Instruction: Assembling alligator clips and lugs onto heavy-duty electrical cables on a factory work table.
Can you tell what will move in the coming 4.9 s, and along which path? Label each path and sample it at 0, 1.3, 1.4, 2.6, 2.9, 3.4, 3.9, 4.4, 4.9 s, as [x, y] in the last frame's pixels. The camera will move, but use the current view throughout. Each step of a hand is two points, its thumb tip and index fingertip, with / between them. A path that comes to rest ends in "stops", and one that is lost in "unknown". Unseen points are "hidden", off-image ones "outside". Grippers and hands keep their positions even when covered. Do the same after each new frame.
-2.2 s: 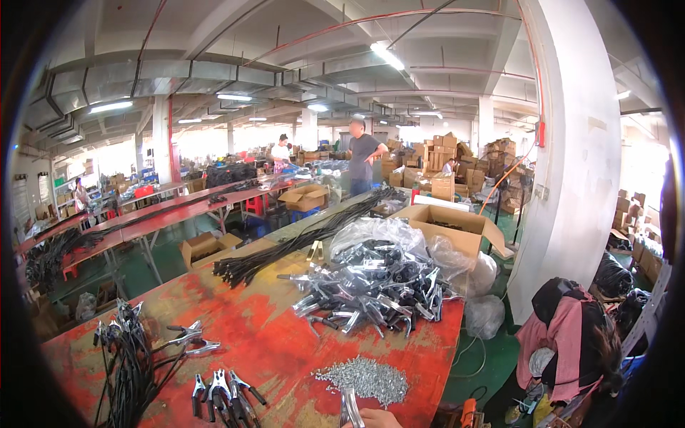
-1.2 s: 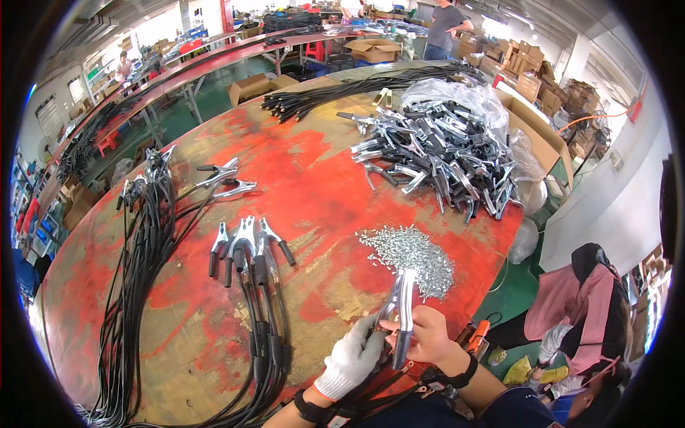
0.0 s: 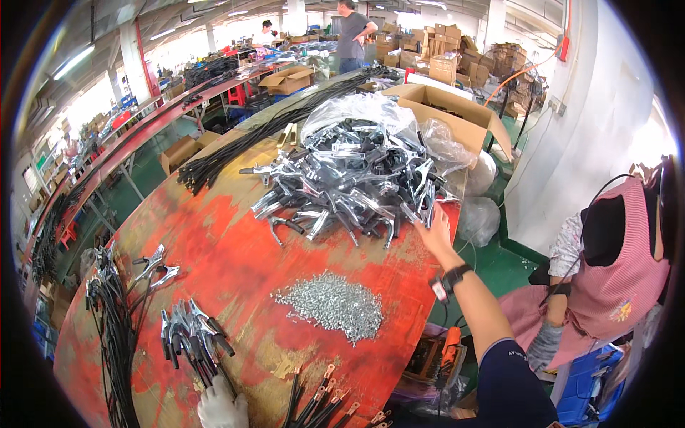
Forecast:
silver alligator clamp with black grip: [414, 215] [362, 346] [360, 346] [338, 382] [348, 382] [329, 372] [291, 366] [319, 351] [333, 346]
black cable with copper lug: [231, 387] [237, 407] stops
black cable with copper lug: hidden [297, 384] [298, 385] [314, 398] [314, 398] [304, 390] hidden hidden hidden
left hand: [243, 397]/[223, 381] [301, 402]/[288, 403] [301, 402]/[289, 403] [318, 397]/[321, 384] [320, 397]/[323, 386] [304, 391]/[308, 383] [286, 381]/[294, 376] [305, 376]/[304, 363] [313, 375]/[315, 362]
right hand: [411, 226]/[428, 203] [385, 362]/[371, 344] [383, 363]/[369, 344] [346, 380]/[331, 365] [347, 383]/[333, 367] [346, 345]/[341, 329] [359, 340]/[360, 335] [374, 334]/[375, 329] [346, 342]/[342, 335]

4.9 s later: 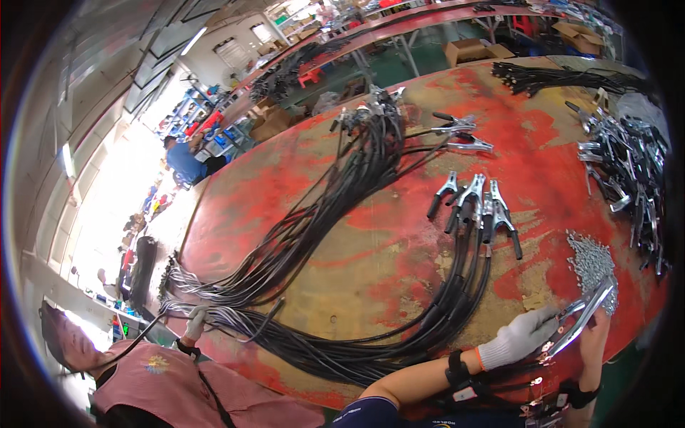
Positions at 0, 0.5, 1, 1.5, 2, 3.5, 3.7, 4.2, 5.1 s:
silver alligator clamp with black grip: [583, 311] [570, 327] [567, 330] [540, 287] [544, 282] [562, 296] [555, 295] [556, 299] [526, 279]
left hand: [552, 324]/[556, 314] [544, 333]/[546, 325] [538, 329]/[544, 313] [534, 306]/[536, 302] [526, 314]/[532, 307] [535, 315]/[542, 304] [535, 318]/[541, 308] [537, 317]/[544, 307] [525, 302]/[524, 290]
right hand: [578, 317]/[582, 309] [560, 320]/[557, 311] [565, 327]/[552, 320] [582, 327]/[585, 324] [573, 325]/[577, 324] [543, 312]/[549, 304] [538, 314]/[544, 306] [545, 329]/[550, 314] [592, 374]/[594, 372]

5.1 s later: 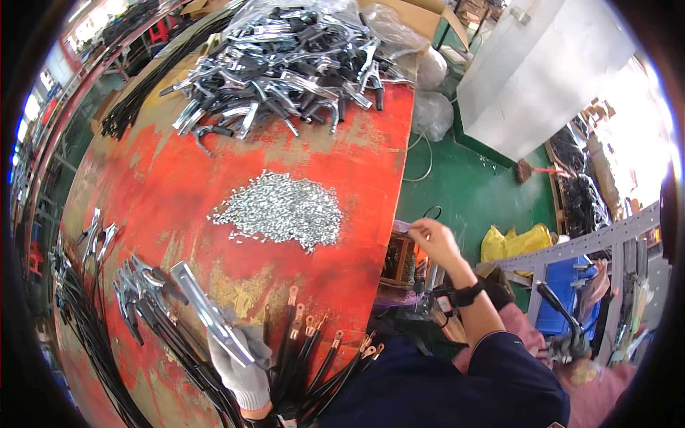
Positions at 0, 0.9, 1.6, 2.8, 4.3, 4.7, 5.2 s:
silver alligator clamp with black grip: [210, 311] [201, 317] [214, 314] [188, 325] [254, 306] [144, 307] [146, 347]
black cable with copper lug: hidden hidden hidden hidden [252, 342] [238, 351] [222, 361]
left hand: [229, 329]/[225, 314] [227, 329]/[221, 317] [231, 330]/[226, 317] [203, 344]/[195, 324] [258, 333]/[236, 318] [176, 336]/[151, 325] [222, 366]/[191, 353]
right hand: [411, 233]/[412, 227] [397, 271]/[397, 259] [419, 254]/[426, 245] [282, 378]/[266, 352] [283, 345]/[278, 324] [310, 241]/[303, 225] [367, 107]/[377, 100]

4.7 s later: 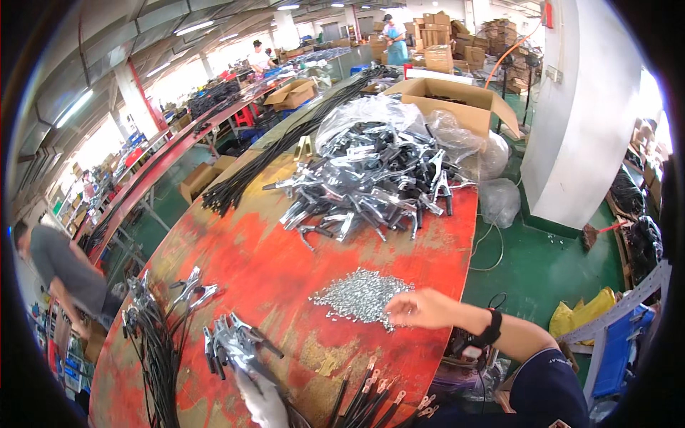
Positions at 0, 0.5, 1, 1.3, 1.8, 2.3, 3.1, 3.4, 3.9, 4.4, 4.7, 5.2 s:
silver alligator clamp with black grip: [241, 351] [230, 380] stops
silver alligator clamp with black grip: [442, 184] [442, 184] [462, 197] [453, 268] [399, 335] [346, 354] [301, 395] [315, 395] [314, 392] [307, 383] [305, 384] [312, 389]
black cable with copper lug: [319, 395] [302, 400] [285, 405] stops
black cable with copper lug: hidden hidden hidden [347, 385] [336, 401] [342, 392] [348, 393] [350, 396] [350, 395] [336, 392] [341, 389] [350, 392]
left hand: [265, 377]/[243, 365] [298, 406]/[273, 393] [349, 388]/[339, 389] [346, 386]/[340, 388] [338, 391]/[347, 393] [343, 385]/[349, 385] [356, 393]/[350, 379] [356, 395]/[357, 384] [354, 394]/[357, 385] [341, 389]/[344, 382] [344, 389]/[348, 383] [350, 392]/[354, 383]
right hand: [393, 321]/[388, 310] [441, 210]/[449, 202] [468, 203]/[467, 202] [478, 256]/[469, 261] [453, 315]/[442, 318] [402, 357]/[398, 349] [375, 411]/[358, 364] [376, 414]/[361, 367] [377, 414]/[361, 367] [364, 321]/[363, 319] [359, 319]/[361, 316] [357, 379]/[353, 377]

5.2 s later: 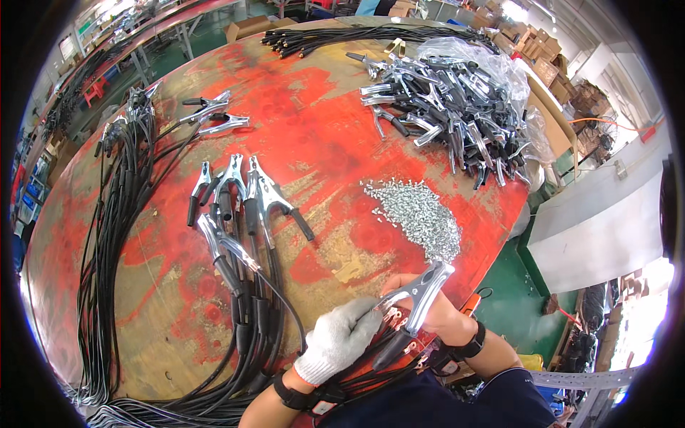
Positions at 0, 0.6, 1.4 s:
silver alligator clamp with black grip: [418, 301] [365, 280] [386, 277]
black cable with copper lug: [368, 312] [338, 309] [358, 303]
left hand: [373, 313]/[374, 303] [355, 301]/[358, 291] [364, 303]/[366, 289]
right hand: [392, 300]/[383, 295] [435, 281]/[433, 272] [427, 275]/[430, 271]

